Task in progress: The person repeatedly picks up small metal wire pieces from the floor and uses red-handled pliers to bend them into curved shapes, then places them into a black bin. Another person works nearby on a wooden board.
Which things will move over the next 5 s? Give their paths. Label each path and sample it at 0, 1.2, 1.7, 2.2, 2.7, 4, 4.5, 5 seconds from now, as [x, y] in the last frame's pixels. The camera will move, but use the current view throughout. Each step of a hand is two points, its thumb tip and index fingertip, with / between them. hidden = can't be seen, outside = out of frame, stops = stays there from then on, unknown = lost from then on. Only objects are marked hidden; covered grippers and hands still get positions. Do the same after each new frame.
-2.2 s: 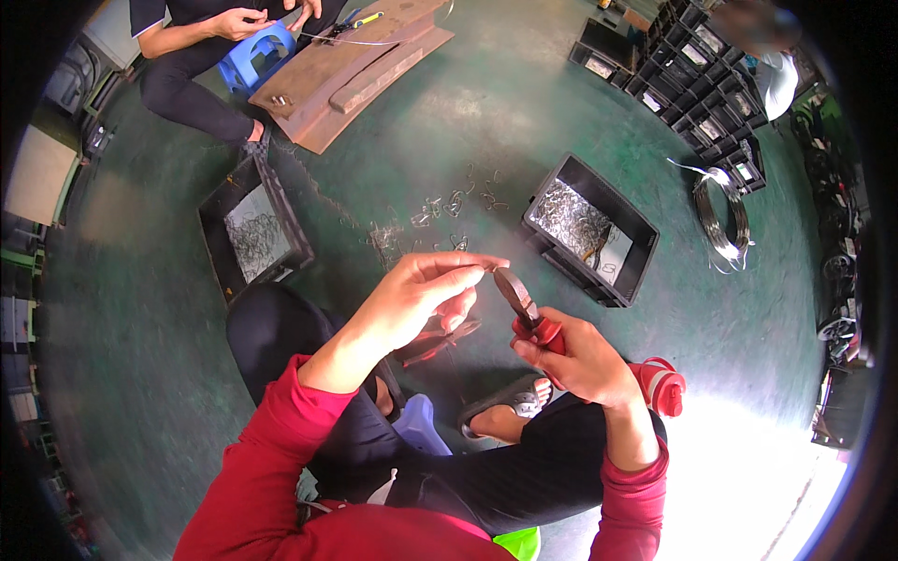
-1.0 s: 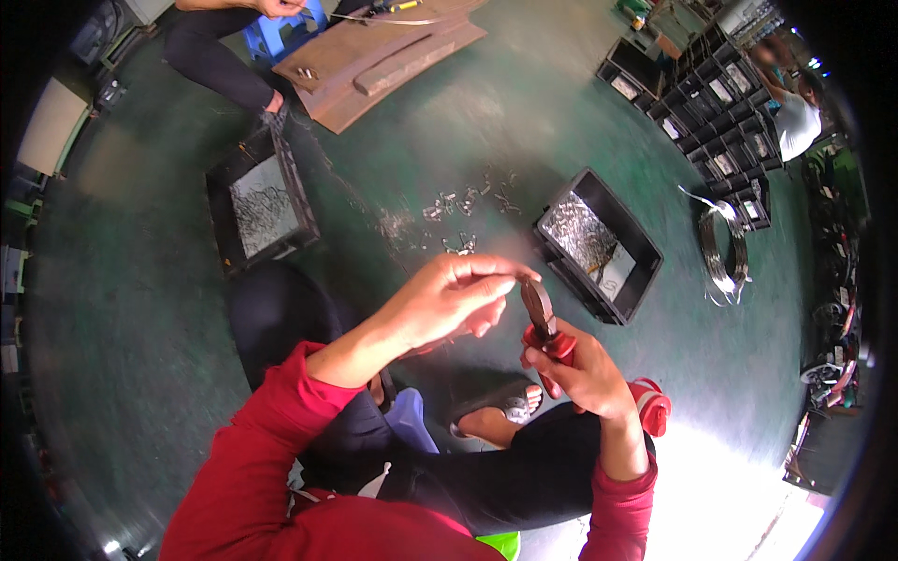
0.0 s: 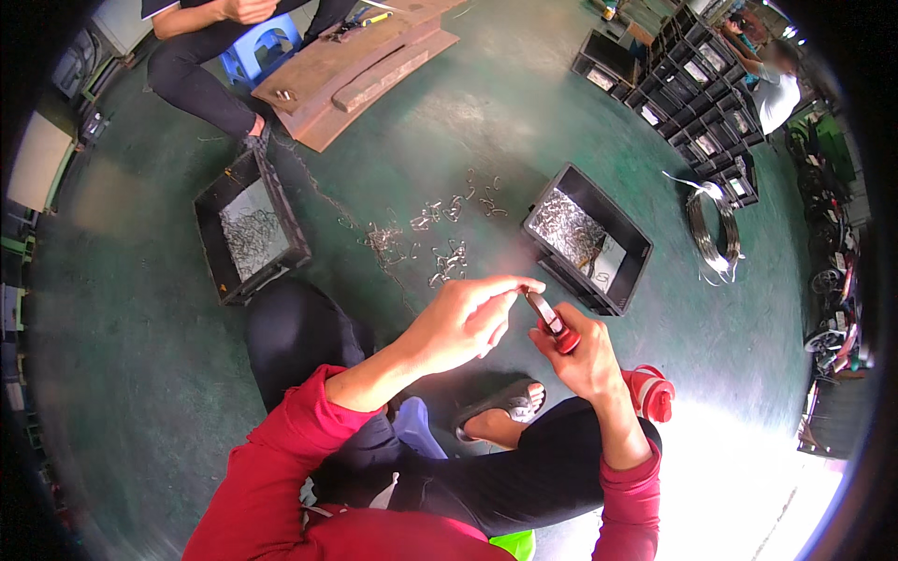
red-handled cutting pliers: [554, 325] [551, 323] [524, 342] [529, 338] [547, 324] [546, 334] [562, 335] [551, 330]
small bent metal wire piece: [521, 289] [483, 257] [503, 263] [509, 273] [517, 272] [508, 281] [507, 276] [517, 275]
left hand: [512, 295]/[539, 287] [492, 263]/[497, 265] [491, 262]/[497, 255] [495, 269]/[508, 261] [503, 280]/[517, 278] [490, 288]/[502, 280] [495, 282]/[515, 292] [498, 285]/[508, 278]
right hand: [534, 335]/[554, 332] [528, 341]/[532, 336] [509, 360]/[485, 368] [506, 358]/[497, 359] [532, 337]/[551, 332] [536, 350]/[553, 341] [552, 355]/[567, 343] [542, 346]/[559, 335]

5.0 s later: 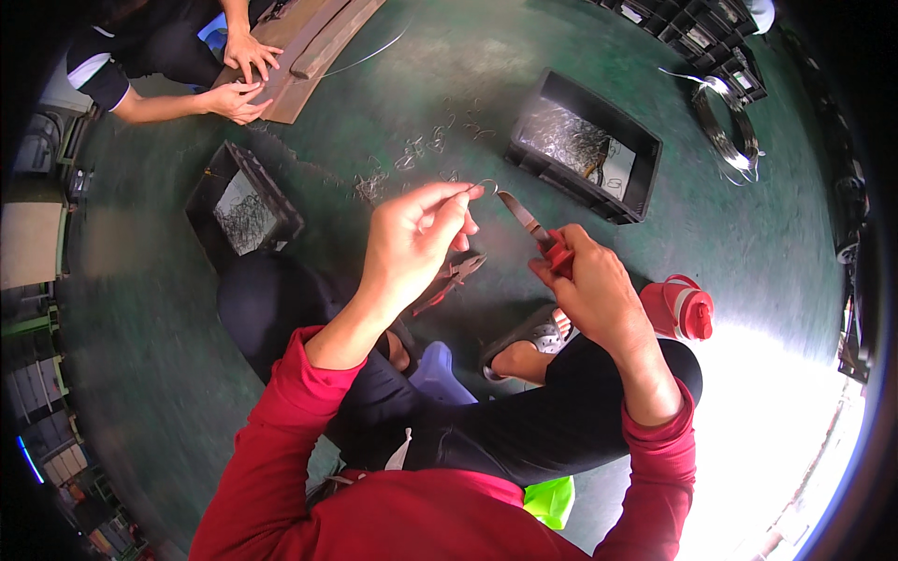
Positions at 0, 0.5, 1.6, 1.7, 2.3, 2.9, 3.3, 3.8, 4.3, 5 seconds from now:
red-handled cutting pliers: [547, 243] [543, 250] [548, 270] [548, 270] [559, 316] [594, 338] [603, 313] [601, 331] [596, 331] [500, 477]
small bent metal wire piece: [485, 184] [484, 188] [488, 215] [489, 213] [512, 174] hidden hidden hidden hidden hidden
small bunch of loose wire pieces: [477, 129] [477, 129] [477, 129] [477, 129] [477, 129] [477, 129] [473, 126] [492, 212] stops
left hand: [464, 199]/[477, 190] [473, 208]/[489, 188] [474, 226]/[487, 216] [473, 225]/[487, 217] [508, 175]/[507, 176] [464, 132]/[463, 120] [484, 138]/[487, 116] [480, 207]/[483, 199] [476, 190]/[474, 186] [513, 170]/[522, 169]
right hand: [539, 262]/[559, 247] [528, 269]/[546, 266] [543, 292]/[565, 285] [545, 293]/[566, 285] [573, 334]/[587, 324] [605, 345]/[614, 336] [612, 316]/[622, 316] [604, 338]/[614, 328] [603, 337]/[616, 329] [548, 474]/[581, 451]

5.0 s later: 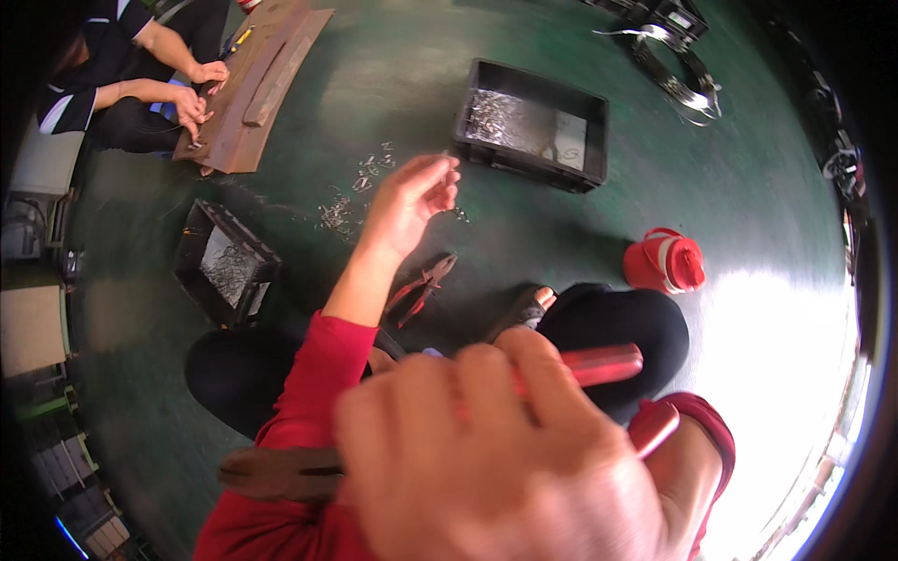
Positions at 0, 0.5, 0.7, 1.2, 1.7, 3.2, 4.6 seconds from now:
red-handled cutting pliers: [400, 449] [483, 244] [475, 265] [465, 267] [482, 266] [482, 248] [478, 250]
small bent metal wire piece: [446, 156] [392, 215] [384, 220] [388, 229] [401, 235] [400, 231] [395, 216]
left hand: [437, 163]/[448, 160] [380, 224]/[405, 209] [372, 231]/[397, 212] [376, 236]/[403, 220] [386, 245]/[415, 225] [394, 241]/[411, 228] [369, 229]/[397, 219]
right hand: [464, 447]/[489, 416] [465, 282]/[472, 259] [461, 296]/[466, 281] [448, 299]/[462, 289] [459, 293]/[473, 279] [466, 271]/[475, 252] [467, 264]/[483, 249]

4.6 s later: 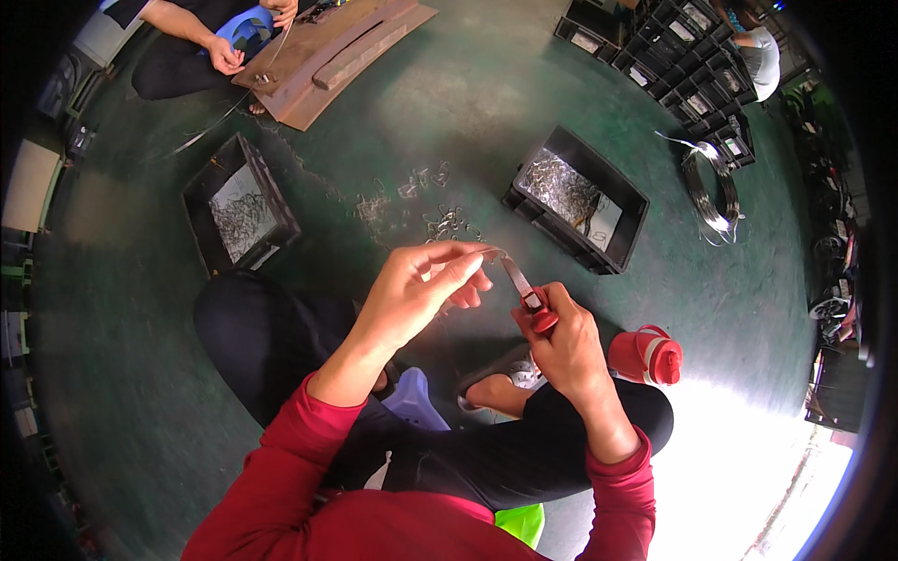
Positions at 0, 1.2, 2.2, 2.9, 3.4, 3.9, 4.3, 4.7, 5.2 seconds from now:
red-handled cutting pliers: [533, 303] [539, 307] [535, 305] [535, 312] [534, 314] [522, 319] [510, 332] stops
small bent metal wire piece: [491, 251] [488, 271] [495, 255] [495, 258] [494, 258] [494, 255] [480, 254] [491, 259] [490, 255]
left hand: [467, 254]/[487, 252] [470, 270]/[495, 272] [481, 268]/[486, 254] [479, 277]/[482, 259] [480, 272]/[488, 257] [484, 261]/[504, 239] [475, 252]/[497, 244] [479, 249]/[501, 249] [474, 251]/[497, 243]
right hand: [520, 312]/[537, 304] [525, 322]/[539, 302] [527, 319]/[546, 308] [525, 323]/[545, 310] [524, 325]/[544, 314] [497, 343]/[510, 330] [492, 348]/[496, 358] [494, 345]/[498, 355] [489, 337]/[485, 369]

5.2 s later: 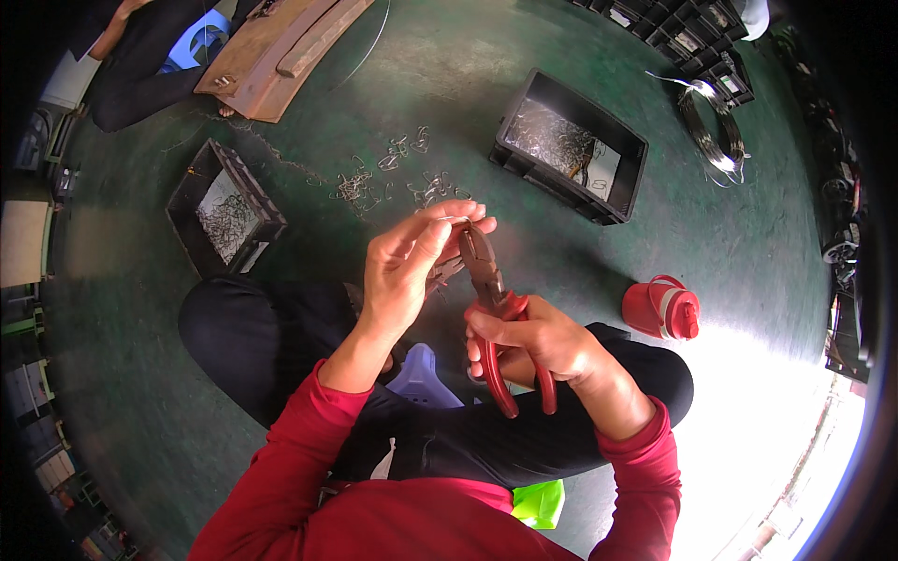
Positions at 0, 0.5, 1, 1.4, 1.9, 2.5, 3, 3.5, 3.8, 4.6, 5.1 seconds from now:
red-handled cutting pliers: [497, 303] [523, 284] [519, 296] [540, 275] [629, 272] [659, 271] [650, 265] [563, 286] [545, 298] [538, 296] [549, 294]
small bent metal wire piece: [460, 222] [478, 225] [467, 235] [450, 223] [502, 176] hidden hidden hidden hidden hidden hidden
small bent metal wire piece: hidden hidden hidden hidden hidden hidden [487, 217] [506, 217] [497, 242] [489, 242] [498, 253]
left hand: [439, 220]/[469, 206] [459, 234]/[475, 206] [450, 225]/[468, 219] [422, 197]/[452, 207] [494, 158]/[498, 166] [465, 210]/[462, 207] [485, 207]/[485, 207] [492, 219]/[511, 219] [485, 245]/[507, 235] [475, 246]/[497, 240] [481, 261]/[509, 250]
right hand: [473, 312]/[475, 346] [502, 302]/[516, 303] [503, 315]/[518, 309] [518, 290]/[515, 290] [597, 272]/[596, 266] [629, 264]/[633, 266] [620, 264]/[628, 264] [547, 309]/[557, 298] [524, 323]/[534, 309] [521, 316]/[532, 307] [520, 306]/[538, 298]

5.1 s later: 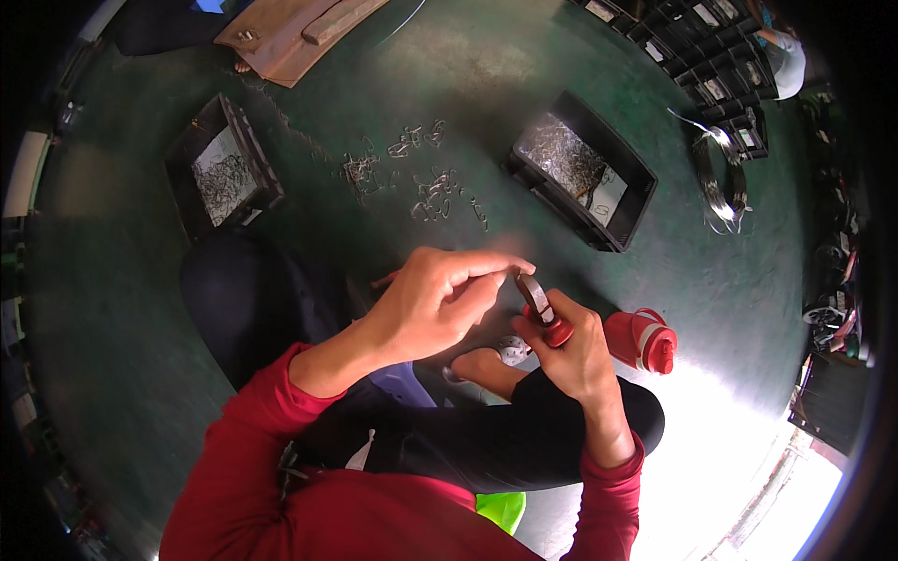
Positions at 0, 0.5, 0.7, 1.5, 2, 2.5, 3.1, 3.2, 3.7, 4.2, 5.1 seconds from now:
red-handled cutting pliers: [547, 317] [549, 313] [548, 311] [515, 324] [513, 329] [533, 310] [524, 317] [528, 321] [533, 310] [532, 310] [547, 359]
small bent metal wire piece: [511, 272] [515, 272] [514, 271] [493, 225] [502, 238] [509, 247] [493, 257] [495, 263] [497, 262] [499, 263] hidden
left hand: [493, 277]/[521, 271] [494, 283]/[522, 267] [496, 281]/[522, 264] [480, 222]/[489, 213] [480, 238]/[493, 226] [488, 246]/[512, 245] [472, 262]/[496, 258] [475, 265]/[498, 262] [482, 271]/[502, 263] [485, 274]/[501, 270] [534, 166]/[529, 161]
right hand: [518, 325]/[535, 318] [525, 312]/[540, 300] [528, 308]/[543, 293] [493, 346]/[471, 350] [496, 344]/[469, 352] [507, 326]/[522, 318] [496, 337]/[509, 327] [498, 333]/[513, 323] [505, 313]/[527, 308] [509, 302]/[530, 300] [559, 367]/[567, 355]

